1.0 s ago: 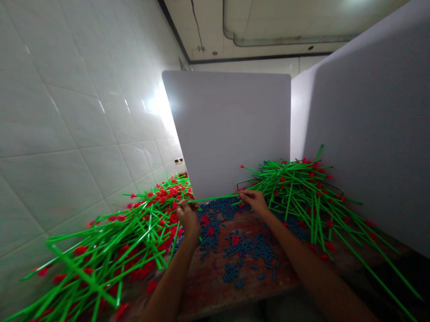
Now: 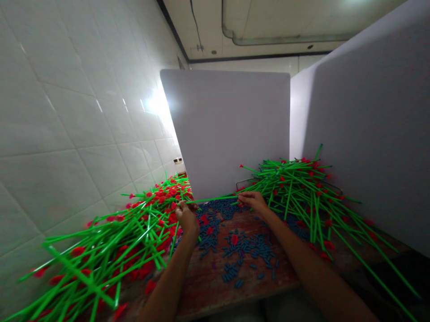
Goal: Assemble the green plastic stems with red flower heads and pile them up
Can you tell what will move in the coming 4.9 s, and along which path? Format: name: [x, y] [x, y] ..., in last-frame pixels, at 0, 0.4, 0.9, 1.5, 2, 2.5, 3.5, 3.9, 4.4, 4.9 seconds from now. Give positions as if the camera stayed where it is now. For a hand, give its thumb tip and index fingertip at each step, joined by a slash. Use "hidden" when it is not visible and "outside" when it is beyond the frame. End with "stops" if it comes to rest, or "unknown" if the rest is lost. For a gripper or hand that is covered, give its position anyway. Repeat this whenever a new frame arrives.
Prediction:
green stem with red flower head: [210, 200] [210, 202] [208, 202] [208, 203] [208, 200] [210, 201] [214, 191] [224, 193] [229, 194] [230, 194]
left hand: [182, 199]/[186, 203] [182, 198]/[186, 203] [179, 200]/[185, 205] [177, 201]/[185, 206] [179, 200]/[187, 205] [181, 199]/[188, 205] [223, 202]/[221, 209] [230, 208]/[227, 215] [234, 209]/[231, 217] [233, 212]/[230, 220]
right hand: [239, 198]/[237, 197] [238, 199]/[238, 202] [237, 200]/[236, 207] [236, 200]/[235, 206] [238, 199]/[236, 201] [238, 197]/[238, 201] [229, 221]/[230, 219] [230, 218]/[228, 218] [233, 219]/[231, 218] [233, 221]/[232, 221]

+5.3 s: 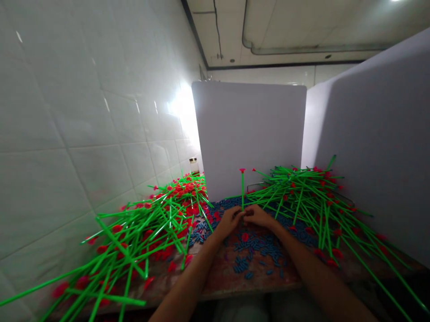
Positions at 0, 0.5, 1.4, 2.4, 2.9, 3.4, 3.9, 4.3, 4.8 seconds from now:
green stem with red flower head: [243, 194] [246, 190] [282, 189] hidden hidden hidden hidden hidden hidden
green stem with pinkish-red flower head: hidden hidden hidden hidden [214, 209] [218, 210] [230, 203] [262, 188] [268, 190]
left hand: [244, 211]/[245, 216] [242, 208]/[243, 209] [227, 200]/[228, 202] [214, 214]/[215, 204] [215, 210]/[218, 204] [226, 211]/[226, 210] [227, 200]/[228, 205] [236, 203]/[233, 207] [241, 208]/[236, 214]
right hand: [245, 219]/[243, 220] [241, 198]/[237, 198] [257, 195]/[265, 204] [242, 218]/[241, 218] [244, 218]/[243, 220] [248, 213]/[245, 210] [251, 212]/[250, 209] [249, 205]/[250, 205] [251, 203]/[250, 197]

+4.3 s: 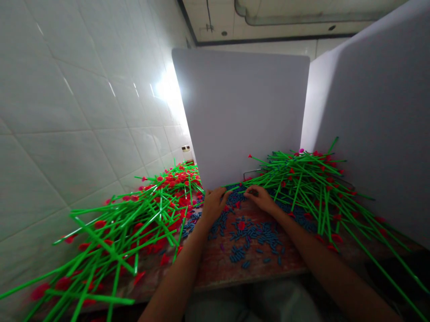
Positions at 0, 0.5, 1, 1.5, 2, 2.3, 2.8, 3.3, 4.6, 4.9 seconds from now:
green stem with pinkish-red flower head: [259, 176] [264, 178] [256, 185] [259, 185] [258, 185] [258, 185] [259, 185] [260, 191] [281, 171] [292, 147]
left hand: [231, 193]/[228, 197] [236, 198]/[231, 204] [236, 198]/[231, 204] [237, 198]/[232, 204] [236, 198]/[231, 204] [237, 198]/[231, 205] [239, 197]/[233, 205] [239, 201]/[240, 200] [236, 204]/[237, 203] [230, 203]/[232, 202]
right hand: [245, 194]/[246, 194] [247, 193]/[246, 186] [245, 192]/[243, 189] [248, 189]/[246, 190] [246, 190]/[246, 192] [246, 191]/[245, 192] [249, 189]/[246, 192] [246, 201]/[242, 198] [256, 177]/[259, 193] [265, 150]/[266, 172]

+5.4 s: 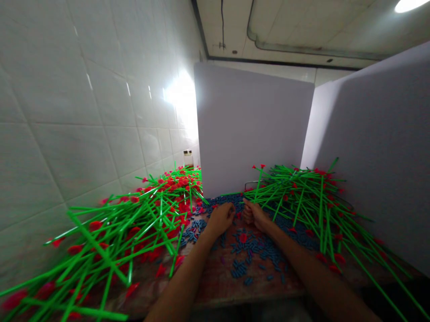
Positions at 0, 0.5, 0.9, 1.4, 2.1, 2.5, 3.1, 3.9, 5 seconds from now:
green stem with red flower head: hidden hidden hidden hidden hidden hidden hidden [206, 206] [216, 211]
left hand: [233, 214]/[235, 213] [234, 217]/[233, 218] [234, 213]/[233, 216] [226, 208]/[225, 210] [232, 214]/[233, 212] [197, 210]/[195, 206] [198, 210]/[203, 209] [229, 205]/[234, 197] [237, 209]/[238, 208]
right hand: [243, 201]/[252, 212] [243, 202]/[247, 207] [250, 204]/[248, 199] [239, 222]/[240, 219] [240, 221]/[240, 216] [242, 222]/[243, 222] [241, 222]/[242, 222] [240, 215]/[241, 216] [243, 207]/[242, 206]

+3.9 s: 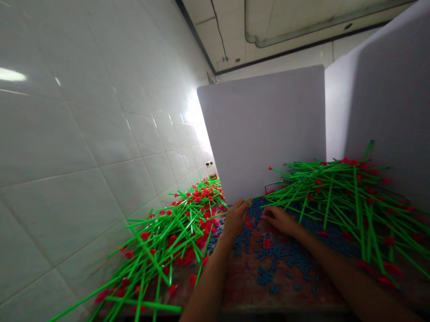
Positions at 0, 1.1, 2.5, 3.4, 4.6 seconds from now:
green stem with red flower head: [227, 212] [237, 216] [239, 213] [249, 200] [276, 192]
left hand: [248, 209]/[253, 201] [257, 212]/[259, 211] [256, 212]/[257, 210] [274, 226]/[278, 222] [264, 213]/[269, 215]
right hand: [262, 218]/[263, 219] [262, 210]/[261, 209] [264, 206]/[261, 206] [265, 198]/[258, 207] [268, 202]/[277, 214]

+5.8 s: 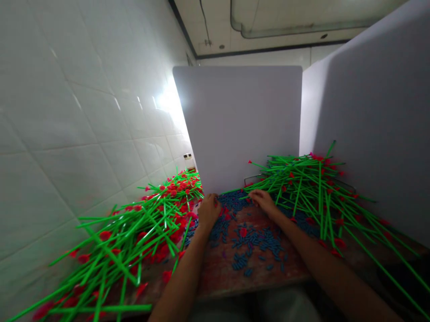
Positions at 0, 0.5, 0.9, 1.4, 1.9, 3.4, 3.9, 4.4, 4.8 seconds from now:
green stem with red flower head: hidden hidden hidden [197, 200] [224, 182] [252, 196] [251, 193] stops
left hand: [216, 200]/[219, 197] [188, 199]/[184, 200] [177, 199]/[186, 199] [209, 191]/[212, 191] [246, 199]/[247, 205] [238, 198]/[234, 202] stops
right hand: [249, 194]/[249, 196] [244, 211]/[242, 211] [244, 212]/[242, 213] [244, 214]/[241, 215] unknown

